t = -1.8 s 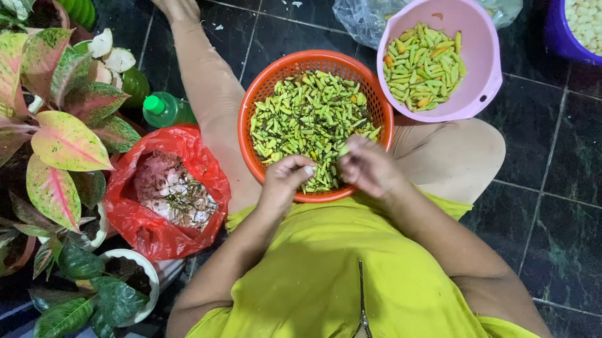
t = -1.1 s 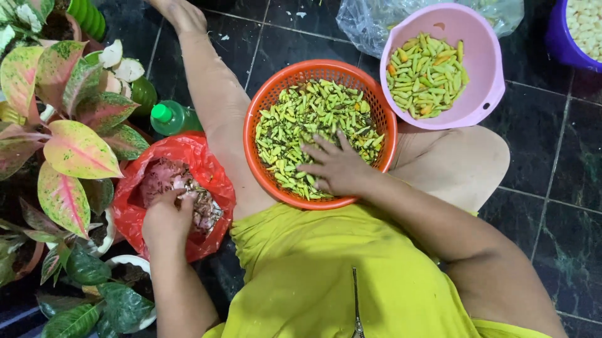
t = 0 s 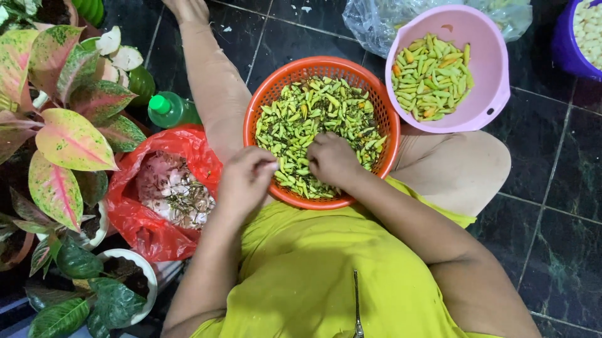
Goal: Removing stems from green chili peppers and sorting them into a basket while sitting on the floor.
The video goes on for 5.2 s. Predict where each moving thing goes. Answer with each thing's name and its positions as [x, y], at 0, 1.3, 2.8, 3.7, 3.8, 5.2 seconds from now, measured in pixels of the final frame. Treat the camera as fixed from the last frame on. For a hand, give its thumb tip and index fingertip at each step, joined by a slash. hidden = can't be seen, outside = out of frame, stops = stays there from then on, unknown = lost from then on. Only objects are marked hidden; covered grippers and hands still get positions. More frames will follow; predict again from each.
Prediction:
left hand: [276, 167]/[277, 162] [306, 164]/[314, 153] [282, 152]/[291, 157] [304, 169]/[310, 160] [311, 169]/[318, 161] [291, 163]/[297, 167]
right hand: [312, 163]/[315, 162] [354, 126]/[346, 112] [441, 96]/[444, 80] [347, 151]/[343, 141] [344, 154]/[340, 144] [340, 166]/[338, 157]

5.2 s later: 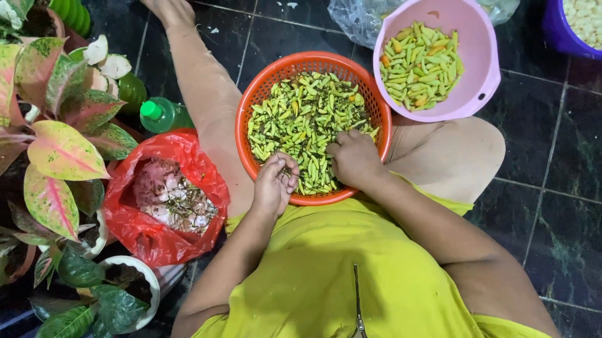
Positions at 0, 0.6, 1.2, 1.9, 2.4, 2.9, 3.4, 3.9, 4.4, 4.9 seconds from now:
small green chili pepper: hidden [332, 154] [321, 165] [345, 156] hidden hidden hidden hidden hidden hidden
left hand: [284, 161]/[290, 164] [309, 162]/[315, 159] [313, 170]/[314, 165] [277, 159]/[277, 151] [178, 191]/[172, 194] [170, 175]/[163, 176] [308, 168]/[308, 154] [312, 172]/[314, 169] [218, 174]/[223, 166] [182, 197]/[178, 195]
right hand: [334, 161]/[331, 152] [330, 162]/[325, 147] [325, 161]/[320, 157] [352, 153]/[345, 138] [368, 126]/[363, 114] [312, 162]/[304, 157] [324, 159]/[319, 154] [330, 170]/[330, 168] [424, 80]/[419, 99] [312, 140]/[310, 138]

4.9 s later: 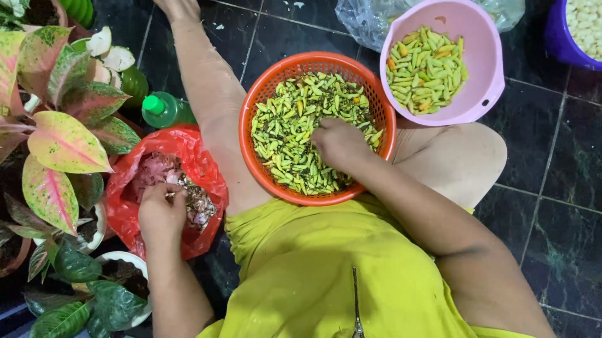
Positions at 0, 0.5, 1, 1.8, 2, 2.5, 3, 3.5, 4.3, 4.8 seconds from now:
small green chili pepper: hidden hidden hidden hidden hidden hidden hidden hidden [337, 156] [361, 145]
left hand: [183, 193]/[179, 191] [245, 171]/[246, 162] [317, 162]/[323, 160] [177, 181]/[184, 177] [191, 187]/[185, 192] [190, 179]/[184, 179] [292, 126]/[295, 119] [306, 136]/[306, 118] [330, 156]/[330, 153] [294, 163]/[295, 160]
right hand: [317, 141]/[315, 139] [313, 150]/[312, 148] [337, 167]/[336, 167] [451, 99]/[456, 74] [372, 111]/[366, 95] [298, 111]/[303, 102] [334, 138]/[333, 125] [346, 156]/[343, 147] [343, 154]/[342, 154] [367, 144]/[366, 149]

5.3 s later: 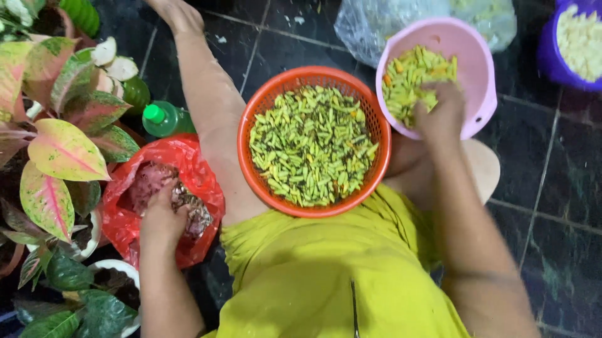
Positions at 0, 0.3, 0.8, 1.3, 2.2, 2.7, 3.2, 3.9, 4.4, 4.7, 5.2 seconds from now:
small green chili pepper: hidden hidden [322, 161] [338, 176] hidden hidden hidden hidden hidden hidden hidden
long pale green chili pepper: hidden hidden hidden hidden hidden hidden [302, 158] [361, 139] [351, 163] stops
left hand: [187, 207]/[174, 185] [195, 189]/[181, 180] [205, 178]/[196, 162] [328, 174]/[331, 167] [180, 199]/[176, 194] [201, 196]/[203, 184] [266, 160]/[271, 154] [289, 176]/[290, 164] [335, 162]/[338, 158] [333, 165]/[334, 160] [330, 168]/[332, 162]
right hand: [420, 103]/[424, 85] [314, 160]/[310, 155] [322, 163]/[316, 157] [334, 179]/[338, 174] [432, 110]/[445, 90] [290, 152]/[289, 151] [307, 166]/[303, 159] [356, 146]/[355, 139] [348, 169]/[347, 155] [346, 170]/[344, 160] [341, 169]/[341, 162]

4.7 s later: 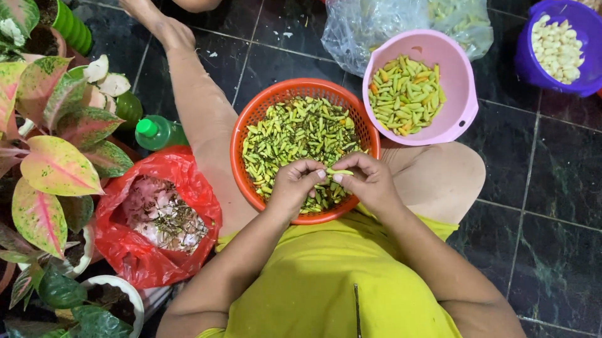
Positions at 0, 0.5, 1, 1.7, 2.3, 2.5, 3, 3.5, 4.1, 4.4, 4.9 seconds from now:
small green chili pepper: hidden hidden hidden hidden hidden hidden hidden hidden hidden [318, 186] [327, 198]
left hand: [324, 173]/[325, 168] [321, 176]/[324, 170] [208, 184]/[203, 184] [161, 194]/[160, 187] [320, 178]/[318, 169] [320, 176]/[319, 168] [316, 179]/[319, 172] [245, 184]/[249, 180] [275, 186]/[277, 176] [315, 180]/[315, 176] [320, 188]/[321, 192]
right hand: [337, 177]/[335, 167] [333, 176]/[332, 170] [338, 175]/[335, 162] [327, 188]/[319, 180] [325, 168]/[325, 158] [322, 170]/[324, 161] [329, 168]/[327, 169] [382, 120]/[382, 99] [300, 173]/[297, 169] [321, 189]/[324, 181] [330, 197]/[328, 191]

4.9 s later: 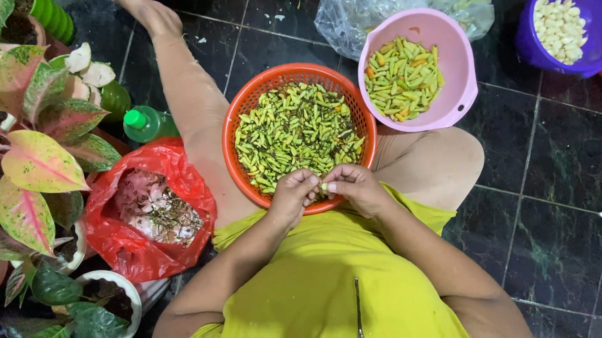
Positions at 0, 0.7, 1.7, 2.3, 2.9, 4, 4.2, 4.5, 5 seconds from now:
small green chili pepper: hidden hidden hidden hidden [306, 169] [331, 165] [335, 163] hidden hidden
left hand: [316, 176]/[318, 181] [267, 171]/[269, 162] [284, 170]/[284, 176] [249, 163]/[255, 158] [285, 180]/[283, 172] [287, 163]/[291, 158] [290, 162]/[293, 157] [295, 162]/[297, 161] [308, 167]/[307, 170]
right hand: [326, 186]/[325, 180] [314, 186]/[313, 180] [317, 175]/[317, 181] [294, 193]/[304, 184] [307, 174]/[305, 164] [336, 157]/[328, 157] [339, 153]/[328, 157] [318, 164]/[315, 155] [318, 151]/[316, 154]

